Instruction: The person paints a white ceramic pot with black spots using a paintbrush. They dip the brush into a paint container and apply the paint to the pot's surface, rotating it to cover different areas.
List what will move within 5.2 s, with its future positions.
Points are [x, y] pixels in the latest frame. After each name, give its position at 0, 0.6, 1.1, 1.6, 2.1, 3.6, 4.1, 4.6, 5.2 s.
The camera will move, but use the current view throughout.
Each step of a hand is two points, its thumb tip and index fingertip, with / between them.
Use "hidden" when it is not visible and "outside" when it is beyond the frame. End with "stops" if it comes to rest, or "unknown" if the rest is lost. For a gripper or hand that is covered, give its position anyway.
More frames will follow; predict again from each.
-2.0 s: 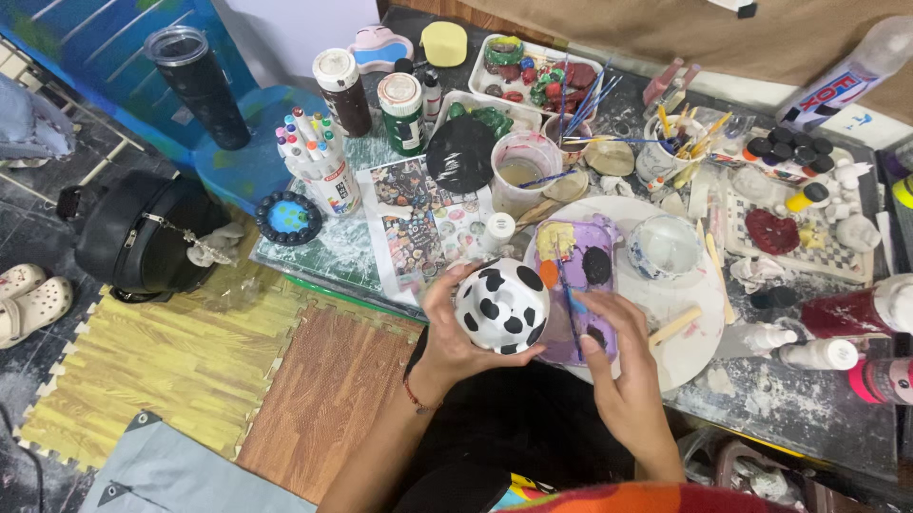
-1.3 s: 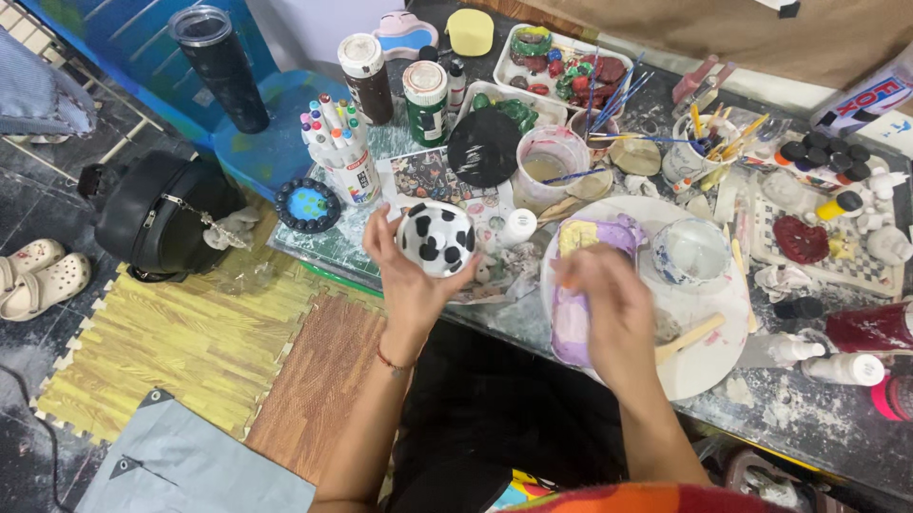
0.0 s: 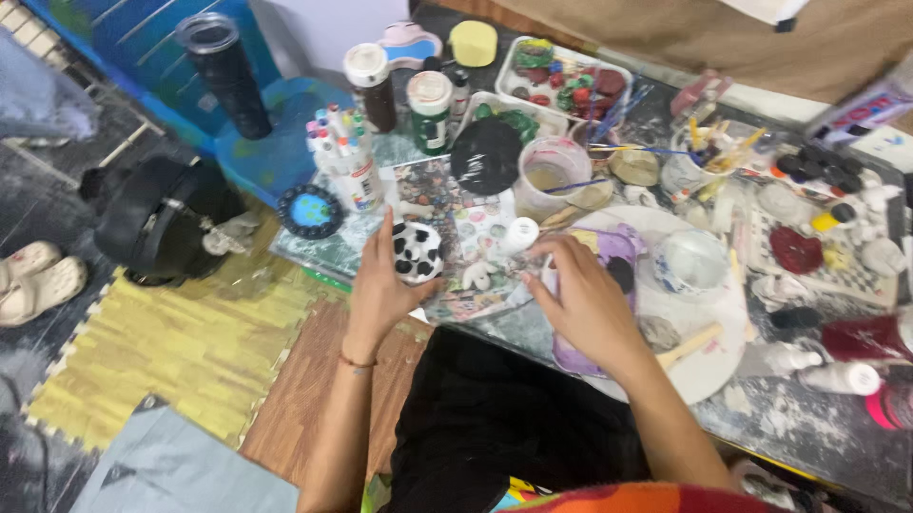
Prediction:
white ceramic pot with black spots: [415, 252] [669, 345] [713, 427] [681, 428] [648, 430] [746, 462] [738, 434] [729, 434] [711, 436]
small white paint bottle with dark label: [837, 378] [837, 378] [837, 378] [837, 378] [837, 378] [789, 483] [789, 480] [771, 475] [775, 478]
white bottle cap: [862, 379] [862, 379] [862, 379] [862, 379] [862, 379] [830, 507] outside [813, 417] [847, 423]
left hand: [444, 288]/[383, 210] [625, 341]/[634, 288] [697, 394]/[739, 413] [647, 375]/[705, 407] [618, 374]/[679, 414] [720, 394]/[792, 446] [723, 383]/[787, 420] [733, 380]/[813, 433] [711, 374]/[792, 430]
right hand: [524, 279]/[538, 254] [766, 444]/[810, 363] [747, 429]/[755, 393] [717, 440]/[735, 415] [704, 415]/[776, 370] [810, 508]/[855, 494] outside [790, 420]/[821, 427] [786, 500]/[858, 471]

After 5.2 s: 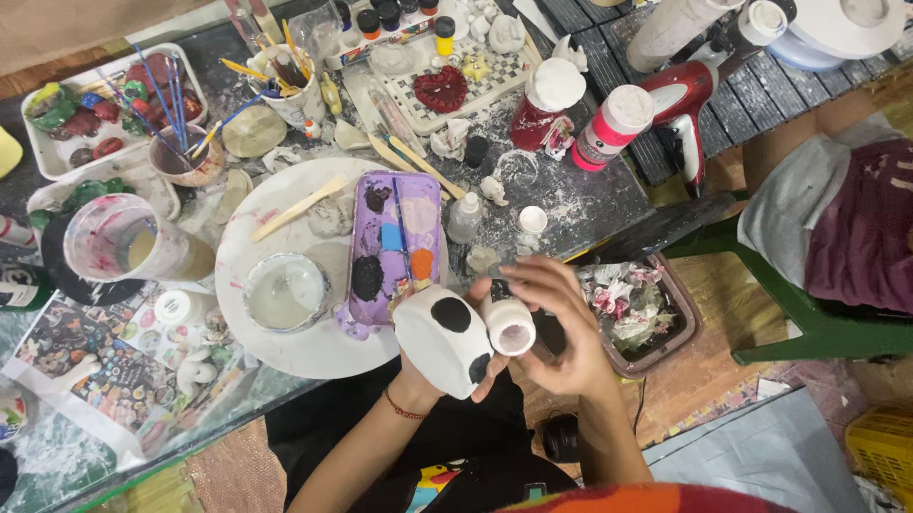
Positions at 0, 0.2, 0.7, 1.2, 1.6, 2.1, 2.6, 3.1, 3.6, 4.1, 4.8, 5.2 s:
white ceramic pot with black spots: [444, 341] [438, 353] [422, 361] [406, 373] [395, 372] [411, 336] [422, 329] [420, 329] [409, 328] [405, 333] [402, 335] [394, 336]
small white paint bottle with dark label: [508, 322] [500, 334] [482, 317] [467, 315] [484, 297] [565, 235] [572, 218] [562, 217] stops
left hand: [413, 287]/[484, 280] [395, 296]/[479, 298] [385, 296]/[465, 267] [356, 308]/[460, 264] [353, 308]/[434, 268] [374, 311]/[431, 270] [399, 301]/[439, 275] [389, 302]/[433, 275] [382, 297]/[417, 277] [374, 302]/[412, 286] [371, 308]/[407, 290] [366, 303]/[399, 289]
right hand: [511, 344]/[517, 288] [496, 355]/[510, 306] [491, 346]/[497, 290] [476, 336]/[483, 285] [480, 320]/[503, 269] [554, 255]/[584, 220] [566, 231]/[589, 208] [572, 258]/[575, 255] [491, 397]/[495, 378] [482, 420]/[484, 388] [478, 413]/[478, 386] [484, 413]/[476, 392]

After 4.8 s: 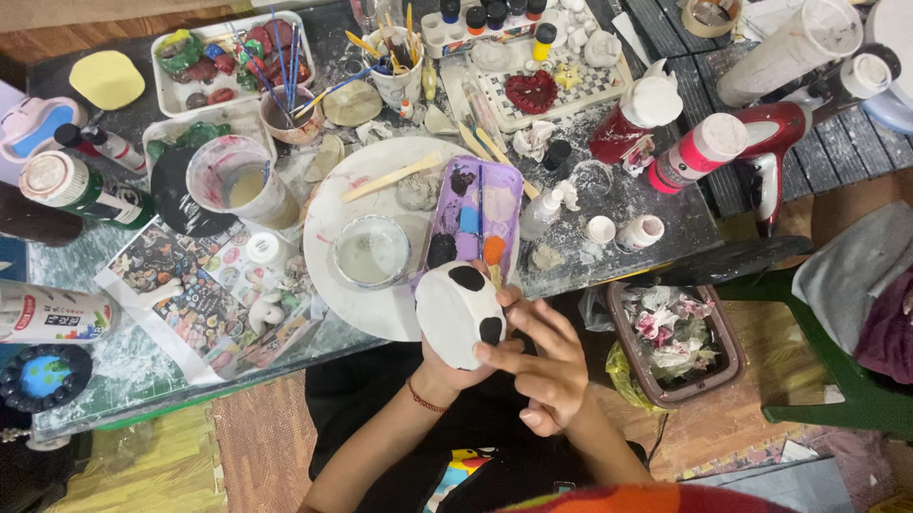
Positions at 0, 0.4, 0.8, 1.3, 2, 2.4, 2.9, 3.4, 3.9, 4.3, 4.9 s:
white ceramic pot with black spots: [461, 315] [454, 314] [452, 325] [488, 332] [525, 313] [516, 310] [514, 311] [514, 304] [505, 296] [480, 295] [429, 286]
left hand: [434, 283]/[475, 272] [431, 278]/[470, 270] [379, 316]/[465, 278] [493, 377]/[467, 272] [542, 399]/[467, 257] [541, 375]/[465, 243] [537, 372]/[468, 242] [510, 339]/[460, 241] [515, 339]/[458, 237] [473, 330]/[441, 238] [383, 303]/[444, 255]
right hand: [524, 405]/[527, 380] [532, 406]/[524, 384] [590, 320]/[596, 337] [520, 325]/[501, 268] [527, 354]/[554, 268] [554, 327]/[547, 264] [567, 331]/[545, 259] [585, 312]/[544, 252] [600, 273]/[546, 228] [588, 279]/[559, 258] [410, 341]/[475, 248]

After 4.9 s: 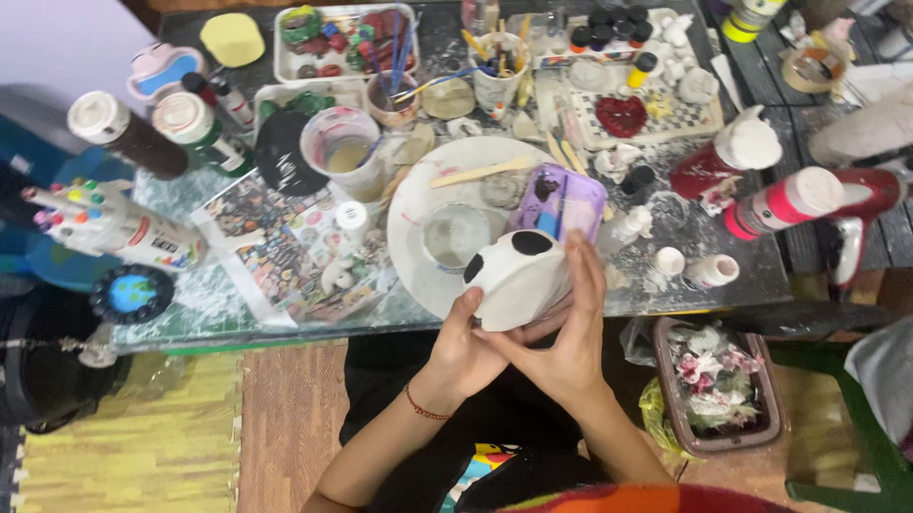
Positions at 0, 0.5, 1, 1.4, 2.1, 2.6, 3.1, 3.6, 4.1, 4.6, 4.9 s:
white ceramic pot with black spots: [515, 279] [390, 321] [251, 363] [224, 365] [246, 309] [247, 289] [273, 295] [316, 315] [340, 303] [377, 315] [392, 338]
small plain white paint bottle: [352, 222] [352, 222] [352, 222] [352, 222] [352, 222] [352, 222] [363, 234] [377, 250] [458, 310] [502, 324] [493, 310]
white bottle cap with printed top: [351, 215] [351, 215] [351, 215] [351, 215] [351, 215] [351, 215] [367, 222] [391, 233] [474, 317] [521, 327] [517, 312]
left hand: [472, 286]/[527, 255] [332, 310]/[396, 252] [177, 382]/[229, 317] [158, 388]/[198, 327] [179, 321]/[229, 267] [179, 303]/[226, 250] [202, 302]/[247, 261] [260, 292]/[332, 257] [287, 281]/[354, 253] [330, 282]/[397, 265] [345, 289]/[424, 291]
right hand: [483, 329]/[576, 249] [395, 376]/[395, 268] [283, 356]/[260, 302] [284, 344]/[268, 314] [351, 307]/[331, 261] [468, 207]/[461, 173] [359, 235]/[334, 215] [379, 256]/[384, 217] [465, 332]/[465, 295] [509, 336]/[517, 303] [504, 312]/[526, 295]

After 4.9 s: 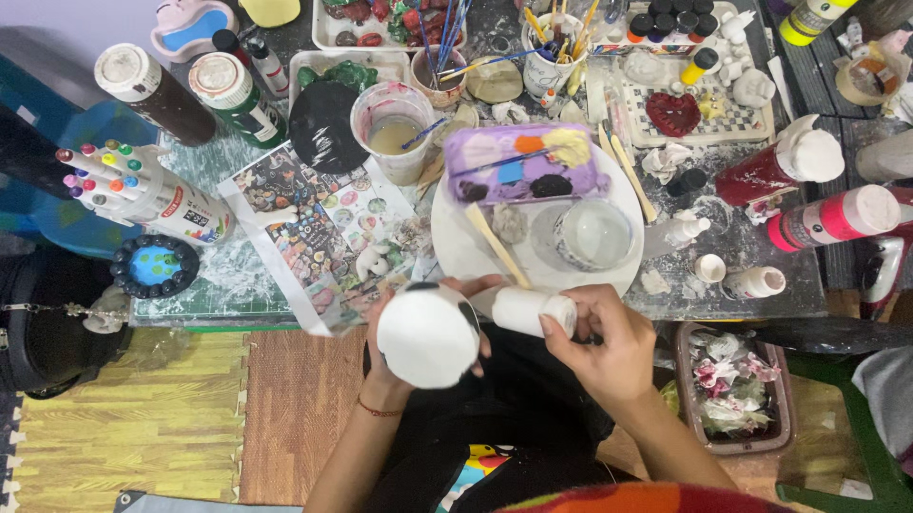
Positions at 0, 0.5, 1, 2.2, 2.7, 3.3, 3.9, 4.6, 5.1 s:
white ceramic pot with black spots: [428, 335] [462, 341] [468, 348] [487, 344] [476, 343] [483, 344] [462, 310] [382, 259] [392, 254]
small plain white paint bottle: [532, 312] [525, 320] [533, 326] [547, 322] [536, 324] [554, 321] [560, 310] stops
white bottle cap with printed top: [559, 316] [537, 321] [543, 330] [600, 317] [615, 271] [613, 279] stops
thin blue paintbrush: hidden hidden hidden hidden hidden hidden hidden [442, 36] [440, 10]
left hand: [381, 281]/[464, 289] [424, 291]/[499, 297] [432, 290]/[513, 303] [454, 287]/[538, 305] [437, 285]/[513, 300] [447, 292]/[521, 301] [408, 270]/[479, 259] [320, 230]/[389, 200] [337, 231]/[398, 205]
right hand: [543, 315]/[569, 299] [519, 334]/[539, 300] [549, 361]/[537, 313] [596, 342]/[605, 308] [607, 289]/[637, 270] [558, 341]/[579, 300] [580, 311]/[605, 262] outside outside

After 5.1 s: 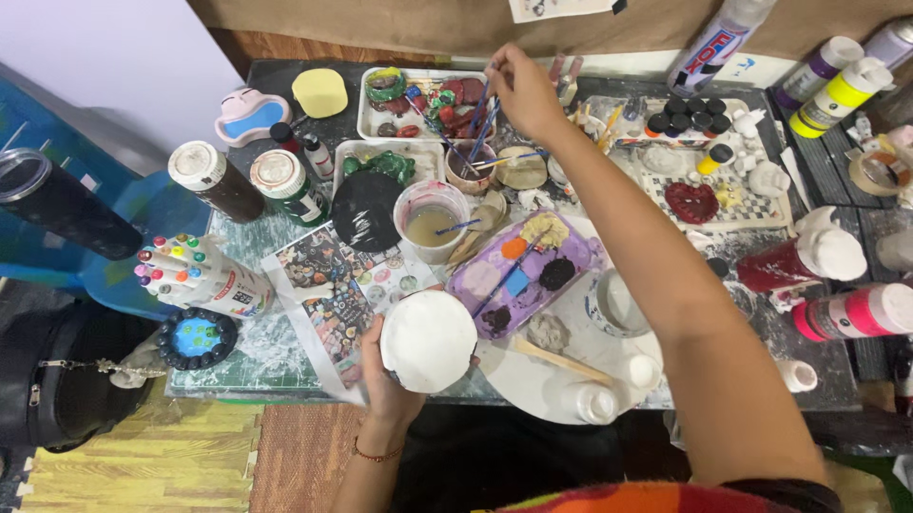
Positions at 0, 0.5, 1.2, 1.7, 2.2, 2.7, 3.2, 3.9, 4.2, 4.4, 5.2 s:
white ceramic pot with black spots: [428, 341] [441, 357] [440, 362] [414, 342] [422, 335] [425, 336] [427, 337] [421, 336] [419, 334] [413, 334] [398, 328]
thin blue paintbrush: [482, 114] [571, 109] [584, 144] [481, 121] hidden hidden hidden hidden hidden hidden hidden
slim blue-handled paintbrush: hidden hidden hidden hidden hidden hidden [487, 73] [476, 117] [481, 118] [484, 110] [476, 112]
left hand: [378, 317]/[436, 292] [389, 338]/[445, 309] [387, 353]/[436, 320] [360, 337]/[402, 312] [372, 327]/[415, 303] [374, 329]/[419, 302] [376, 331]/[416, 301] [369, 330]/[414, 303] [368, 328]/[415, 301] [361, 328]/[403, 302] [349, 332]/[392, 294]
right hand: [487, 70]/[493, 69] [632, 82]/[628, 82] [624, 122]/[621, 119] [491, 79]/[493, 77] [438, 125]/[453, 99] [428, 137]/[443, 128] [483, 74]/[487, 79] [469, 119]/[476, 116] [473, 121]/[485, 123] [491, 100]/[492, 104] [463, 215]/[464, 211]

